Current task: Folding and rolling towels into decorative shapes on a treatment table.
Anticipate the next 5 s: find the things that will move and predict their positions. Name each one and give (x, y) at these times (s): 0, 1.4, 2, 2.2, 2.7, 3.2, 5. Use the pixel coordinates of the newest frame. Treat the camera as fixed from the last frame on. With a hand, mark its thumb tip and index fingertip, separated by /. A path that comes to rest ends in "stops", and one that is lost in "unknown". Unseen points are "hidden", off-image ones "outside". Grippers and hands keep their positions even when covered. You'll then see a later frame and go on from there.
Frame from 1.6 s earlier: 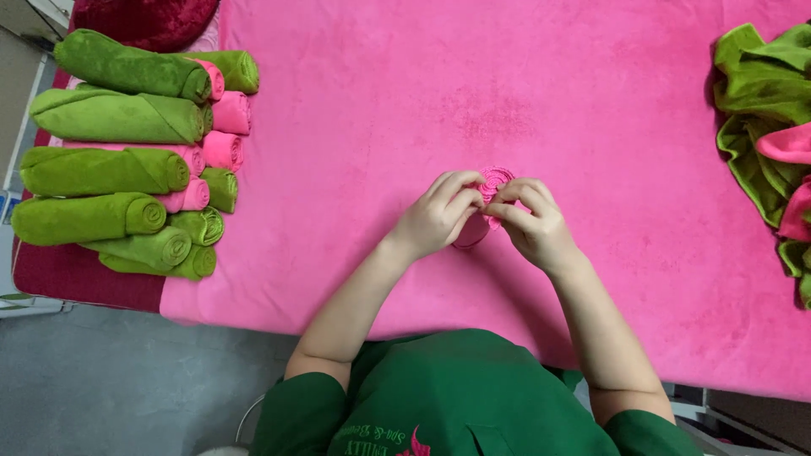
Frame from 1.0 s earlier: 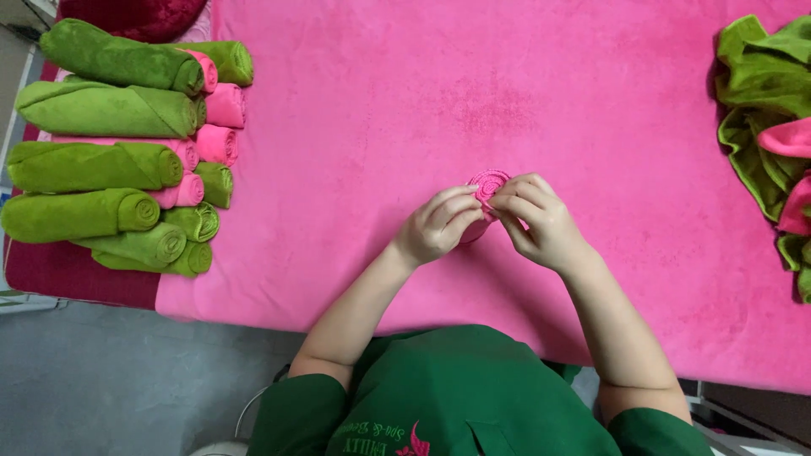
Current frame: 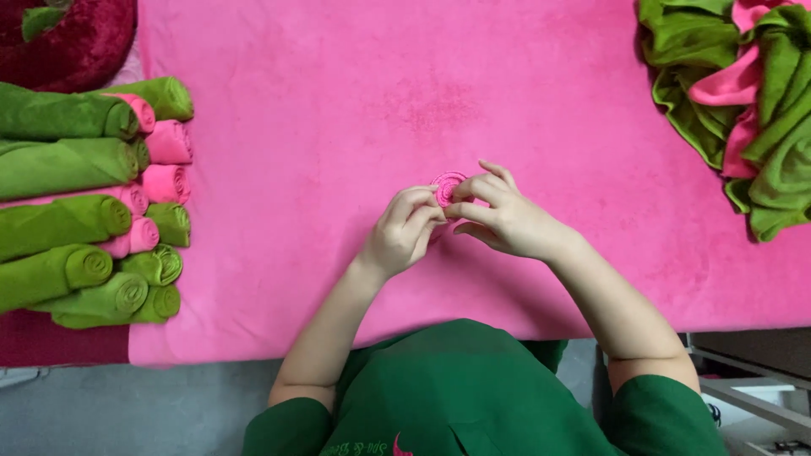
rolled pink towel: (446, 200) (50, 218) outside (56, 191) stops
green towel: hidden hidden hidden outside outside outside (496, 179)
darker green towel: hidden hidden hidden (806, 58) (806, 58) (806, 58) outside
left hand: (440, 215)/(440, 215) (101, 223)/(31, 235) (134, 145)/(58, 138) (364, 169)/(337, 147) (398, 187)/(392, 167) (399, 189)/(395, 171) (314, 225)/(312, 219)
right hand: (451, 227)/(453, 213) (504, 199)/(509, 183) (530, 196)/(537, 183) (551, 192)/(556, 182) (741, 178)/(772, 167) (733, 181)/(755, 181) outside

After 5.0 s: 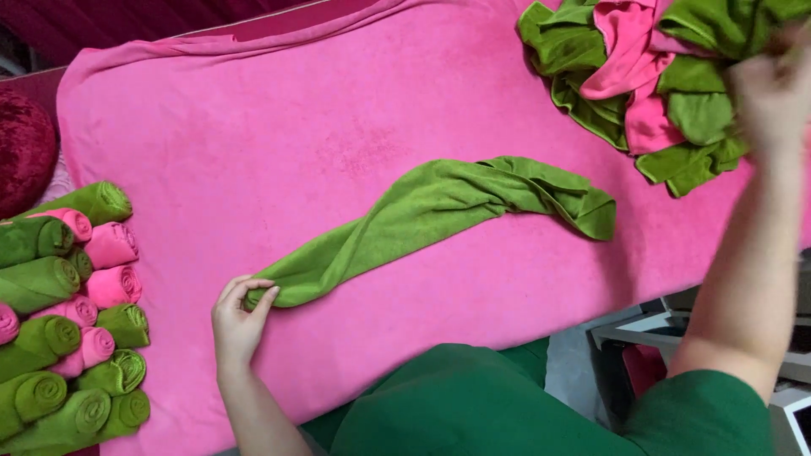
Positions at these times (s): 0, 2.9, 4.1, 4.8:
green towel: (431, 206) (476, 219) (397, 198) (382, 194)
darker green towel: (735, 28) hidden hidden (693, 86)
left hand: (274, 289)/(271, 284) (326, 316)/(319, 289) (89, 144)/(87, 137) (258, 317)/(252, 315)

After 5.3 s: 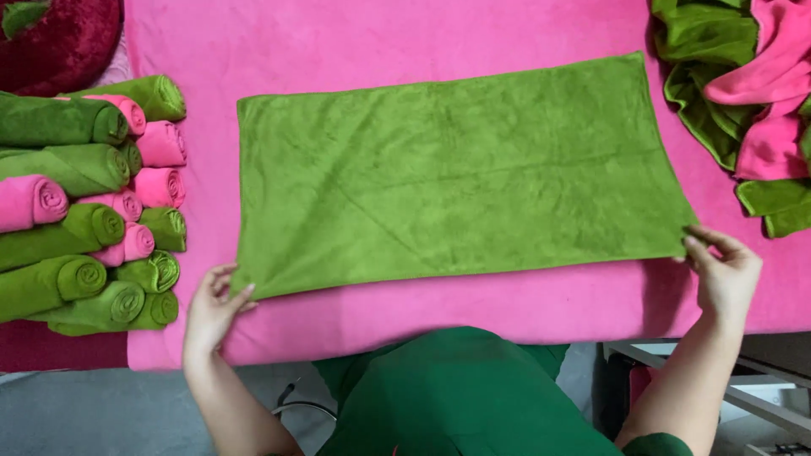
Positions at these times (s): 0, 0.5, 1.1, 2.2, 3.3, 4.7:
green towel: (456, 180) (455, 193) (455, 201) stops
left hand: (251, 291)/(237, 267) (253, 307)/(241, 284) (280, 203)/(271, 185) (333, 136)/(308, 109) (445, 224)/(444, 194) (311, 189)/(280, 167)
right hand: (685, 241)/(692, 228) (684, 264)/(690, 251) (609, 189)/(621, 172) (587, 107)/(610, 82) (470, 199)/(480, 169) (565, 224)/(588, 194)

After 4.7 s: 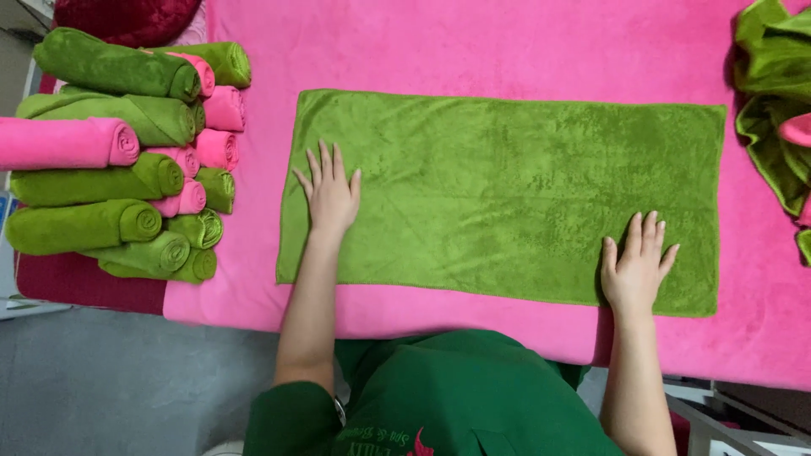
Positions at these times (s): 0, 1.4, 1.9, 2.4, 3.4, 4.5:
left hand: (359, 168)/(333, 143) (440, 135)/(426, 103) (330, 135)/(309, 113) (554, 177)/(563, 146) (419, 111)/(418, 97) (316, 114)/(298, 89)
right hand: (609, 240)/(638, 214) (606, 238)/(635, 215) (576, 132)/(623, 105) (391, 266)/(398, 245) (428, 155)/(453, 117) (598, 135)/(643, 114)

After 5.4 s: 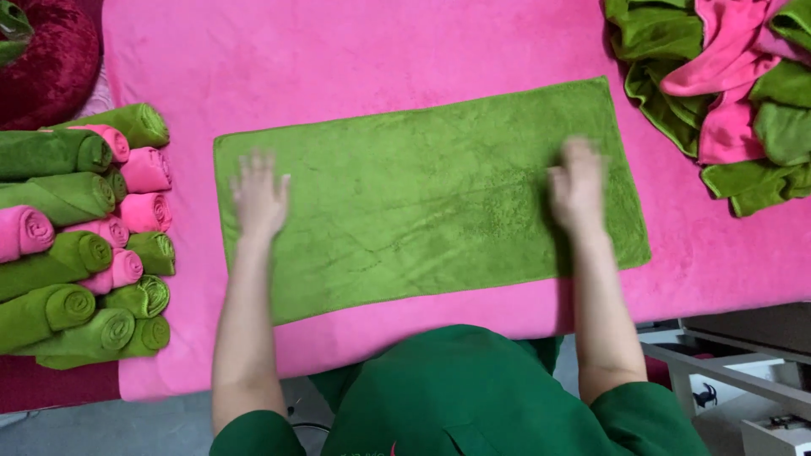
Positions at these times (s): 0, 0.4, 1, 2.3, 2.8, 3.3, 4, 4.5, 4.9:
green towel: (431, 200) (431, 200) (431, 200) (431, 200) (431, 200) (436, 198) (451, 199) (470, 189) (478, 185)
left hand: (287, 175)/(270, 152) (306, 150)/(285, 128) (450, 212)/(451, 178) (418, 256)/(415, 220) (268, 283)/(244, 265) (253, 322)/(236, 322) (287, 216)/(278, 209) (213, 139)/(221, 132) (224, 138)/(223, 133)
right hand: (553, 164)/(564, 141) (481, 189)/(510, 153) (385, 325)/(366, 308) (399, 319)/(381, 309) (446, 258)/(435, 254) (398, 274)/(391, 270) (307, 231)/(314, 212) (383, 150)/(376, 153) (406, 129)/(395, 115)

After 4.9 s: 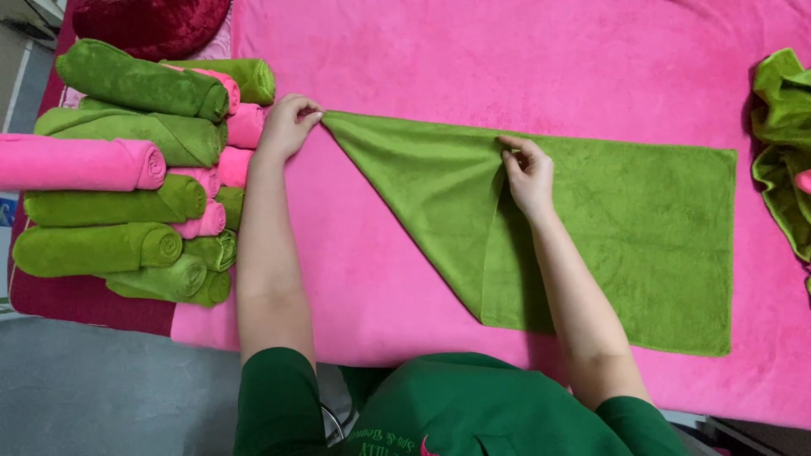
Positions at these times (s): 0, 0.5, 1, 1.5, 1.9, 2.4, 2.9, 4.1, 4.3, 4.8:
left hand: (321, 115)/(322, 110) (326, 109)/(323, 105) (418, 190)/(412, 154) (422, 185)/(412, 151) (423, 185)/(411, 153) (369, 139)/(337, 117) (389, 182)/(381, 149) (473, 346)/(492, 309) (463, 297)/(477, 281) (438, 221)/(424, 187)
right hand: (506, 154)/(501, 137) (510, 145)/(507, 128) (420, 200)/(415, 168) (428, 176)/(435, 142) (447, 176)/(464, 143) (448, 175)/(466, 141) (448, 175)/(464, 140) (436, 236)/(439, 198) (439, 232)/(442, 198) (468, 172)/(484, 138)

